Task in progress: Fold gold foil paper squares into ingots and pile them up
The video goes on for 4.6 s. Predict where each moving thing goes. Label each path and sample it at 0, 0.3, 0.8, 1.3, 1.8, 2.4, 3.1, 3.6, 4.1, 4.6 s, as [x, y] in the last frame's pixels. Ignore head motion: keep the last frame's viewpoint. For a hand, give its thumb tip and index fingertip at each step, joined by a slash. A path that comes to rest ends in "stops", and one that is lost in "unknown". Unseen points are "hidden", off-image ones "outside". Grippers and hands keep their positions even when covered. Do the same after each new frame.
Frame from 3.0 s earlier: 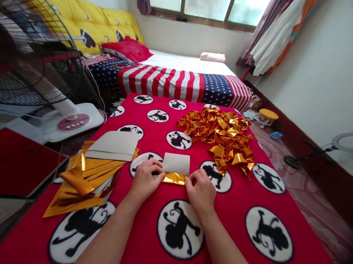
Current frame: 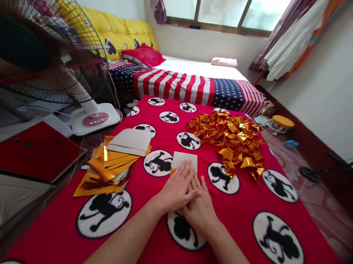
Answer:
gold foil paper square: [185, 164] [185, 167] [185, 168] [187, 166] [190, 167] [185, 170] [187, 170] [185, 174] [182, 175] [180, 179]
left hand: [201, 195]/[198, 167] [190, 181]/[186, 163] [192, 187]/[186, 163] [187, 186]/[188, 162] [185, 175]/[188, 175] [181, 167]/[182, 168] [178, 163]/[176, 154] [179, 163]/[176, 155] [181, 164]/[179, 163] [180, 166]/[180, 167]
right hand: [180, 197]/[181, 174] [178, 196]/[183, 172] [194, 191]/[195, 173] [196, 181]/[193, 177] [201, 181]/[197, 180] [193, 168]/[193, 169] [202, 161]/[206, 156] [197, 169]/[201, 161] [195, 168]/[195, 161] [189, 167]/[188, 171]

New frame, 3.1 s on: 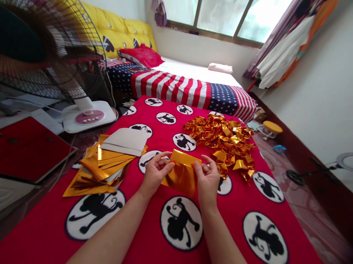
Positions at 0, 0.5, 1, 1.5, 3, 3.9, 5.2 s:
gold foil paper square: [182, 171] [180, 175] [178, 176] [175, 179] [183, 166] [180, 165] [183, 163]
left hand: [174, 164]/[172, 155] [175, 164]/[172, 156] [177, 165]/[175, 164] [176, 167]/[175, 167] [182, 159]/[183, 152] [180, 159]/[181, 155] [181, 158]/[181, 152]
right hand: [197, 162]/[202, 158] [192, 170]/[196, 162] [190, 169]/[190, 162] [184, 167]/[184, 172] [195, 160]/[199, 156] [189, 160]/[188, 157] [193, 160]/[196, 161]

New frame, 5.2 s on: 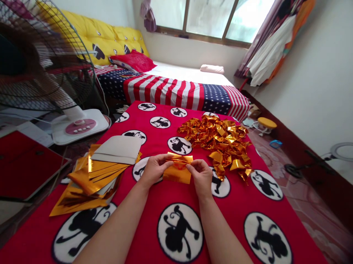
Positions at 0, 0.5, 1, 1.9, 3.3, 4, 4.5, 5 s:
left hand: [176, 163]/[175, 156] [174, 162]/[173, 158] [174, 162]/[173, 159] [175, 163]/[173, 159] [173, 161]/[171, 160] [174, 162]/[173, 160] [174, 161]/[172, 160] [176, 161]/[170, 163]

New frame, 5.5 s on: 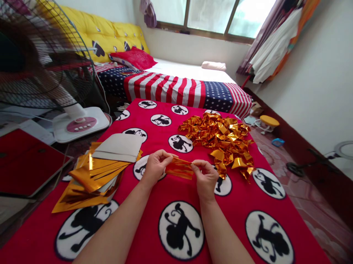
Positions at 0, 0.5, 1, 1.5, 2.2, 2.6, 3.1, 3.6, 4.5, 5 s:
left hand: [176, 157]/[171, 159] [175, 156]/[170, 156] [178, 158]/[174, 152] [179, 160]/[175, 152] [180, 161]/[174, 154] [181, 163]/[176, 157] [180, 162]/[173, 154] [180, 162]/[171, 154] [181, 162]/[176, 157] [178, 164]/[176, 164]
right hand: [192, 164]/[194, 164] [193, 164]/[194, 165] [193, 164]/[194, 165] [192, 165]/[193, 165] [187, 164]/[187, 163] [185, 164]/[185, 168] [186, 165]/[186, 168] [187, 166]/[185, 168] [181, 164]/[182, 166] [182, 165]/[184, 169]

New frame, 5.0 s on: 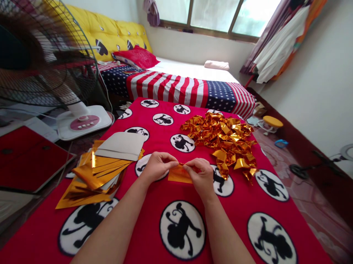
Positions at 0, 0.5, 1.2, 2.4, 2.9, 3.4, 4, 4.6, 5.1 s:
gold foil paper square: [180, 174] [181, 164] [176, 177] [170, 175] [174, 178] [174, 177] [175, 177] [173, 177] [183, 166]
left hand: [180, 163]/[178, 164] [175, 156]/[172, 159] [172, 165]/[168, 167] [173, 165]/[171, 165] [175, 165]/[171, 166] [164, 164]/[168, 164] [171, 163]/[166, 167] [170, 163]/[166, 167] [170, 155]/[167, 161]
right hand: [184, 165]/[186, 168] [193, 162]/[191, 164] [189, 170]/[189, 171] [176, 173]/[174, 164] [179, 185]/[181, 168] [182, 185]/[184, 169] [183, 185]/[184, 169] [174, 184]/[178, 168] [191, 169]/[193, 160]

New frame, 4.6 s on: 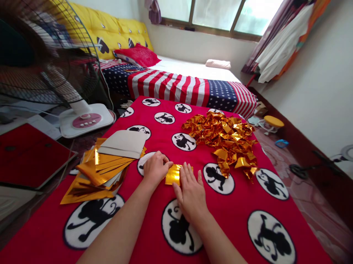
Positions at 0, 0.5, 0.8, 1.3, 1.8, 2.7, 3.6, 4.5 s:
gold foil paper square: [175, 175] [185, 164] [187, 160] [190, 164] [187, 167] [186, 150] [183, 170] [177, 169]
left hand: [172, 162]/[167, 165] [172, 153]/[169, 159] [172, 155]/[170, 156] [178, 161]/[178, 156] [173, 158]/[178, 169] [180, 159]/[178, 146] [177, 159]/[174, 155] [171, 165]/[180, 168]
right hand: [175, 182]/[180, 167] [193, 168]/[194, 159] [195, 166]/[194, 163] [200, 169]/[198, 168] [204, 170]/[199, 163] [188, 176]/[198, 158] [195, 166]/[200, 163] [192, 177]/[183, 170]

